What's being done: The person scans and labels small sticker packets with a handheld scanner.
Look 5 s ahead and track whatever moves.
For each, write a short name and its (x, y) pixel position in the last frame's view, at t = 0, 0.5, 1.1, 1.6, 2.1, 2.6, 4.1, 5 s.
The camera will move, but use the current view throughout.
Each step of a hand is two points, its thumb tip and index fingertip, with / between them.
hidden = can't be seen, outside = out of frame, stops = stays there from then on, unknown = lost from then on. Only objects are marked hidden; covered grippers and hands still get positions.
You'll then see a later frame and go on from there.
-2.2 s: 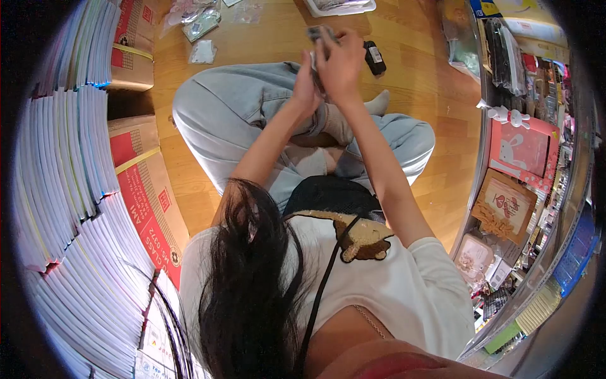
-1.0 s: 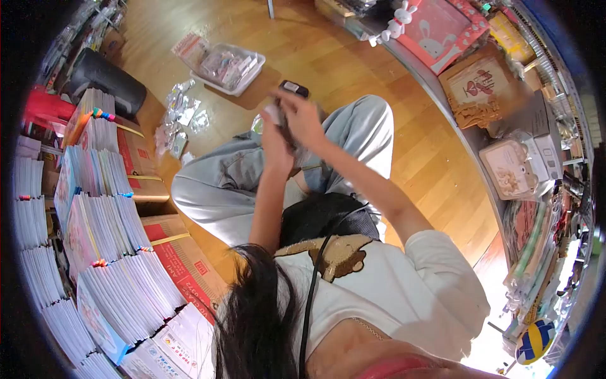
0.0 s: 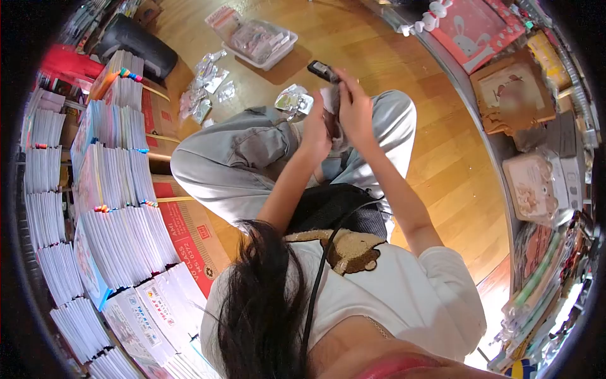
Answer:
gray cloth: (333, 106) (322, 87) (326, 91) (323, 96) (298, 94) (340, 80) (333, 79) (307, 77)
clear packet with round colorful sticker: (327, 99) (311, 83) (308, 70) (333, 83) (341, 74) (333, 68) hidden (307, 95)
left hand: (312, 90)/(338, 89) (301, 75)/(323, 74) (318, 71)/(305, 58) (331, 97)/(327, 59) (293, 90)/(286, 82) (337, 97)/(345, 79) (332, 98)/(335, 76) (305, 77)/(304, 71)
right hand: (341, 86)/(333, 72) (328, 71)/(322, 63) (336, 69)/(336, 63) (333, 75)/(319, 77) (349, 68)/(333, 64) (357, 75)/(337, 68) (351, 71)/(317, 70) (306, 93)/(296, 95)

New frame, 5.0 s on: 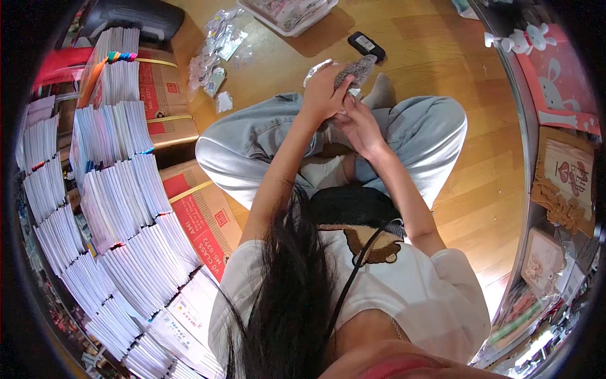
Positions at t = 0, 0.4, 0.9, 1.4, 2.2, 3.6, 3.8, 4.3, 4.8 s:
gray cloth: (352, 74) (261, 70) (200, 109) (217, 91) (354, 74) (359, 61) (365, 71) (344, 55) (346, 52)
clear packet with round colorful sticker: (348, 97) (331, 84) (325, 85) (325, 85) hidden hidden hidden hidden hidden
clear packet with pale green sticker: (215, 81) (215, 81) (217, 76) (225, 59) hidden (361, 86) (363, 92) hidden hidden
left hand: (350, 75)/(349, 62) (260, 61)/(253, 56) (217, 87)/(213, 87) (222, 71)/(217, 66) (367, 87)/(377, 63) (349, 46)/(351, 33) (347, 61)/(349, 48) (316, 46)/(334, 39) (328, 54)/(326, 35)
right hand: (349, 98)/(335, 95) (335, 77)/(328, 76) (338, 84)/(347, 65) (331, 85)/(333, 72) (377, 82)/(349, 74) (363, 90)/(340, 76) (363, 90)/(342, 78) (342, 103)/(332, 81) (347, 103)/(334, 84)

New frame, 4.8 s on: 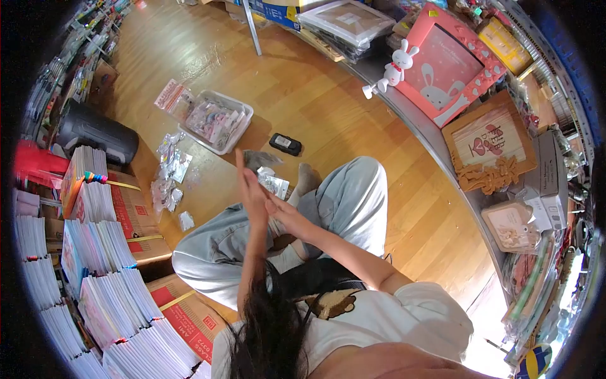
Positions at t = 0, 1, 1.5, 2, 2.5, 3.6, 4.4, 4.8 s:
gray cloth: (259, 162) (262, 196) (235, 178) (236, 189) (237, 190) (228, 194) (181, 186) (252, 190)
clear packet with pale green sticker: hidden (281, 178) hidden hidden hidden hidden (252, 184) (254, 180)
left hand: (246, 169)/(242, 153) (235, 188)/(251, 177) (229, 182)/(230, 166) (237, 197)/(238, 181) (249, 209)/(245, 190) (231, 204)/(229, 185) (175, 188)/(172, 181) (203, 174)/(210, 172)
right hand: (268, 201)/(259, 189) (267, 195)/(272, 179) (243, 207)/(241, 193) (255, 191)/(244, 194) (262, 184)/(250, 182) (242, 197)/(236, 197) (241, 205)/(240, 173) (251, 194)/(252, 173)

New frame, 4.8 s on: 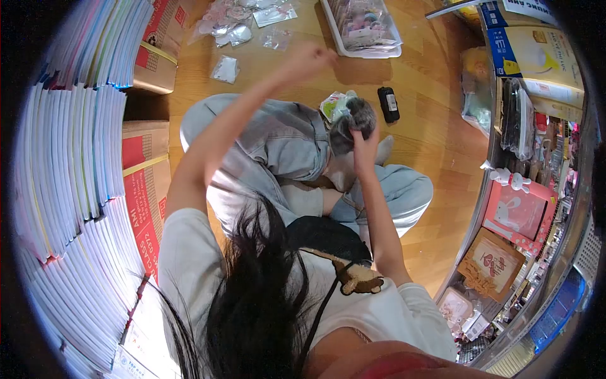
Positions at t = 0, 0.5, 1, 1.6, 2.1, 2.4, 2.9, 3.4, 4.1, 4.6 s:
gray cloth: (353, 123) (350, 150) (351, 150) (356, 98) (343, 99) (334, 95) (338, 99) (326, 94) (346, 92) (369, 97)
clear packet with white-backed round sticker: (240, 35) (242, 24) (291, 37) (338, 110) (328, 96) hidden hidden hidden (330, 98) (321, 85)
left hand: (333, 59)/(333, 61) (248, 24)/(243, 20) (278, 25)/(290, 33) (337, 101)/(355, 104) (323, 93)/(339, 94) (316, 86)/(340, 86) (322, 91)/(341, 91) (313, 85)/(339, 88) (320, 91)/(341, 90) (302, 80)/(316, 70)
right hand: (351, 126)/(368, 109) (348, 157)/(358, 137) (359, 151)/(364, 138) (359, 88)/(370, 83) (345, 88)/(359, 89) (325, 94)/(340, 91) (330, 101)/(344, 93) (319, 96)/(333, 89) (347, 80)/(359, 79) (368, 91)/(381, 88)

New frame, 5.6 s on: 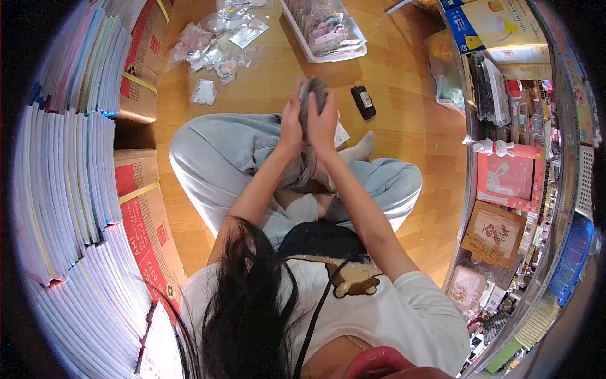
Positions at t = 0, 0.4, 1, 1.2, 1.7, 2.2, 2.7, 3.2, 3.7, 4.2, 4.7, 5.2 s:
gray cloth: (312, 102) (328, 92) (322, 116) (326, 101) (324, 101) (325, 104) (328, 109) (325, 114) (310, 106) (306, 113) (310, 113) (313, 109)
clear packet with white-backed round sticker: (301, 89) (313, 98) (312, 100) hidden hidden hidden (328, 85) (326, 93) (310, 91) (311, 97) hidden hidden
left hand: (291, 93)/(308, 88) (305, 97)/(313, 95) (309, 98)/(316, 96) (306, 100)/(320, 100) (304, 96)/(321, 101) (299, 97)/(312, 96) (305, 88)/(321, 84) (314, 91)/(326, 96) (301, 90)/(316, 94) (296, 97)/(317, 98) (293, 96)/(318, 98) (305, 100)/(320, 101)
right hand: (311, 96)/(318, 93) (323, 87)/(330, 85) (324, 103)/(325, 101) (327, 92)/(336, 92) (317, 101)/(327, 91) (322, 101)/(332, 93) (327, 104)/(331, 101) (316, 112)/(330, 102) (306, 107)/(315, 97) (304, 112)/(315, 105) (310, 109)/(320, 104) (315, 114)/(321, 99)

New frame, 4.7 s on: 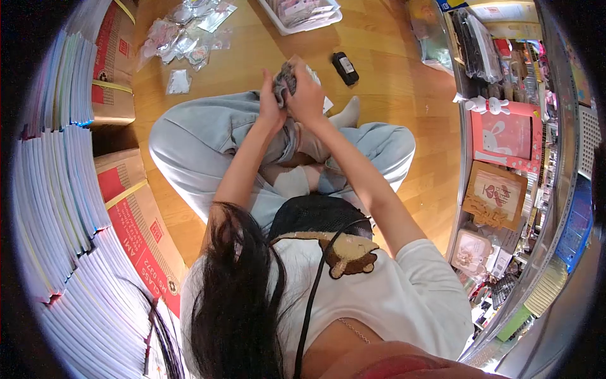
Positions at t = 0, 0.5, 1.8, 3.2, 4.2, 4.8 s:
gray cloth: (285, 83) (289, 80) (339, 111) (338, 110) (332, 104) (297, 91)
clear packet with pastel patterned sticker: hidden hidden hidden (206, 33) (290, 73) (305, 66)
left hand: (264, 69)/(292, 67) (278, 72)/(295, 71) (215, 31)/(209, 25) (211, 34)/(204, 31) (289, 66)/(296, 63) (281, 67)/(312, 67)
right hand: (285, 80)/(294, 73) (291, 84)/(296, 68) (346, 100)/(354, 98) (344, 100)/(352, 99) (339, 90)/(347, 91) (292, 91)/(300, 77)

